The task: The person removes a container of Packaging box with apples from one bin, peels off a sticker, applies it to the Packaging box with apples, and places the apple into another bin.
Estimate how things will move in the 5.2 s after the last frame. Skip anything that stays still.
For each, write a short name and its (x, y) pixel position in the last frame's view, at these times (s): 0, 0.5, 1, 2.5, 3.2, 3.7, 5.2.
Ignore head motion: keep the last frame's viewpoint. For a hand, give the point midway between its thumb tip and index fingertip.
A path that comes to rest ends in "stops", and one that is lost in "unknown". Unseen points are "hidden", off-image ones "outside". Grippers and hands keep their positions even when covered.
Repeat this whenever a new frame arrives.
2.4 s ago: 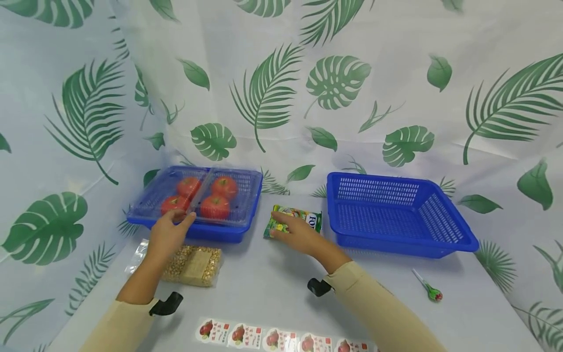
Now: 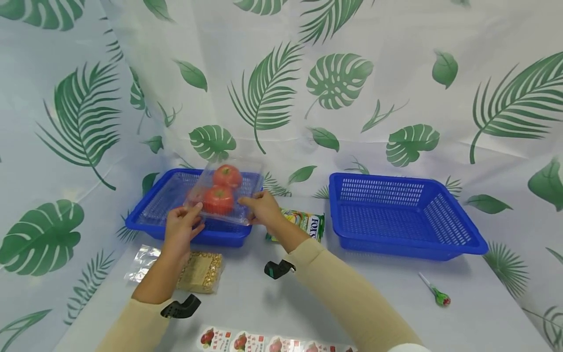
clear plastic box with two apples: (225, 191) (229, 192) (233, 196) (264, 267) (284, 277) (292, 282) (293, 280)
left hand: (204, 205) (204, 204) (206, 202) (233, 241) (260, 244) (270, 244) (271, 243)
right hand: (256, 197) (257, 205) (257, 212) (325, 254) (346, 274) (353, 279) (353, 272)

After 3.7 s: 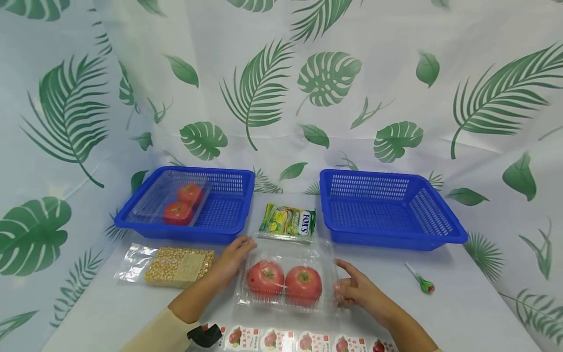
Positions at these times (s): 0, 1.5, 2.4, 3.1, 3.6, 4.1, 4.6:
strip of apple stickers: (296, 342) (296, 342) (296, 342) (296, 342) (293, 339) (296, 328) (303, 330)
single apple label sticker: (212, 333) (212, 333) (212, 333) (212, 333) (212, 333) (222, 324) (242, 315)
left hand: (263, 240) (264, 238) (230, 313) (227, 339) (233, 331) (235, 324) (256, 317)
right hand: (344, 271) (344, 264) (332, 267) (313, 269) (308, 275) (295, 279) (268, 289)

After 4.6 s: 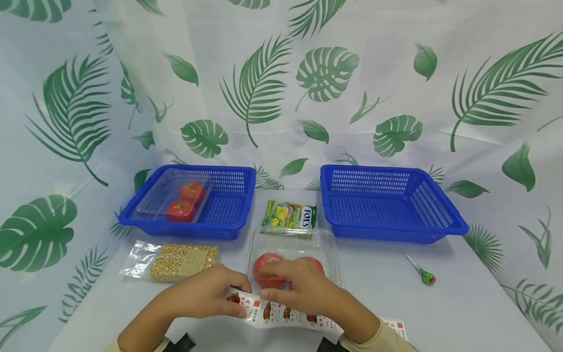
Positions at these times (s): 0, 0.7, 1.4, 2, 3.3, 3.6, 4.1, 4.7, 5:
strip of apple stickers: (304, 318) (298, 298) (300, 297) (301, 301) (277, 316) (240, 335) (305, 318) (293, 330) (293, 330)
single apple label sticker: (245, 304) (261, 266) (267, 262) (274, 266) (226, 264) (224, 259) (233, 256) (242, 240) (261, 240)
left hand: (258, 308) (274, 263) (278, 258) (285, 264) (227, 249) (222, 247) (234, 246) (243, 234) (261, 239)
right hand: (270, 282) (291, 272) (291, 268) (286, 267) (259, 290) (243, 321) (236, 314) (242, 307) (279, 243)

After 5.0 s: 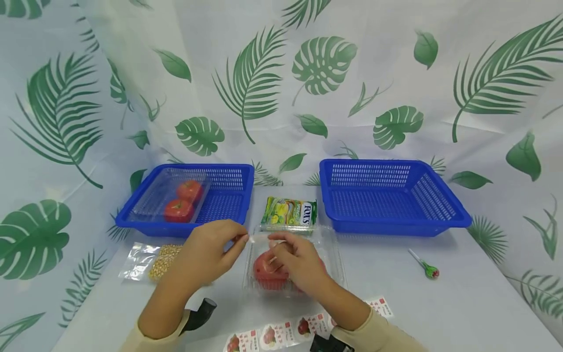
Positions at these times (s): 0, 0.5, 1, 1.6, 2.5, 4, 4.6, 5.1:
single apple label sticker: (258, 240) (285, 245) (288, 245) (290, 246) stops
left hand: (258, 238) (292, 258) (301, 264) (290, 248) (294, 248) (297, 243) (296, 260) (297, 260)
right hand: (277, 241) (297, 235) (300, 235) (303, 235) (303, 233) (310, 262) (306, 259) (311, 271)

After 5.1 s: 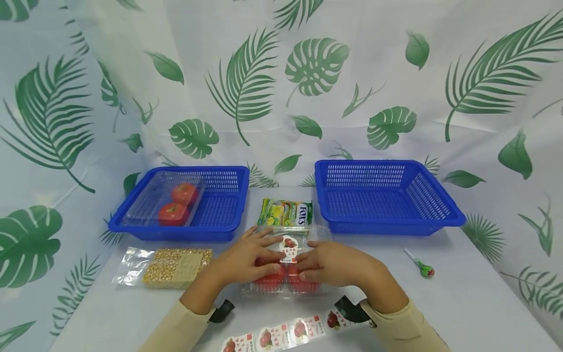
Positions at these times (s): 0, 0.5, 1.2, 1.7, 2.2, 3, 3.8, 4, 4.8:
clear plastic box with two apples: (287, 261) (287, 261) (288, 262) (298, 263) (302, 276) (288, 287) (279, 258) (280, 253) (284, 255)
single apple label sticker: (289, 248) (289, 249) (289, 249) (293, 252) (293, 262) (280, 266) (269, 239) (270, 234) (282, 240)
left hand: (292, 261) (282, 241) (276, 232) (274, 234) (272, 250) (266, 252) (251, 238) (251, 236) (258, 244)
right hand: (307, 272) (330, 237) (338, 254) (341, 252) (341, 254) (330, 246) (341, 227) (338, 230) (325, 239)

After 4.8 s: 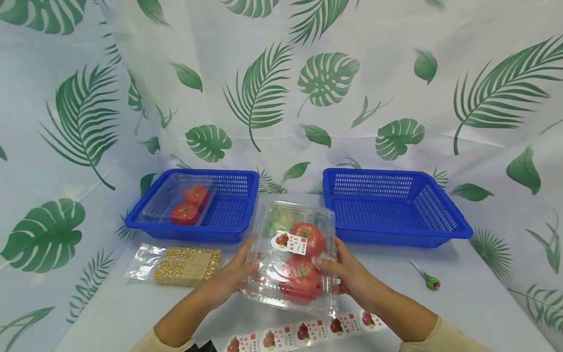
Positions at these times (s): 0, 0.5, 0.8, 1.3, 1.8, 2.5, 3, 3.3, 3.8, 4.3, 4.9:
clear plastic box with two apples: (291, 256) (316, 248) (335, 229) (362, 210) (388, 203) (412, 193) (411, 197) (410, 200) (409, 204) stops
single apple label sticker: (289, 242) (308, 234) (326, 215) (352, 197) (382, 186) (407, 178) (405, 186) (403, 190) (401, 198) stops
left hand: (266, 245) (279, 244) (284, 254) (307, 245) (336, 222) (342, 217) (340, 216) (339, 215) (338, 214) (336, 218) (328, 221)
right hand: (331, 244) (354, 229) (370, 213) (395, 195) (425, 190) (444, 181) unknown

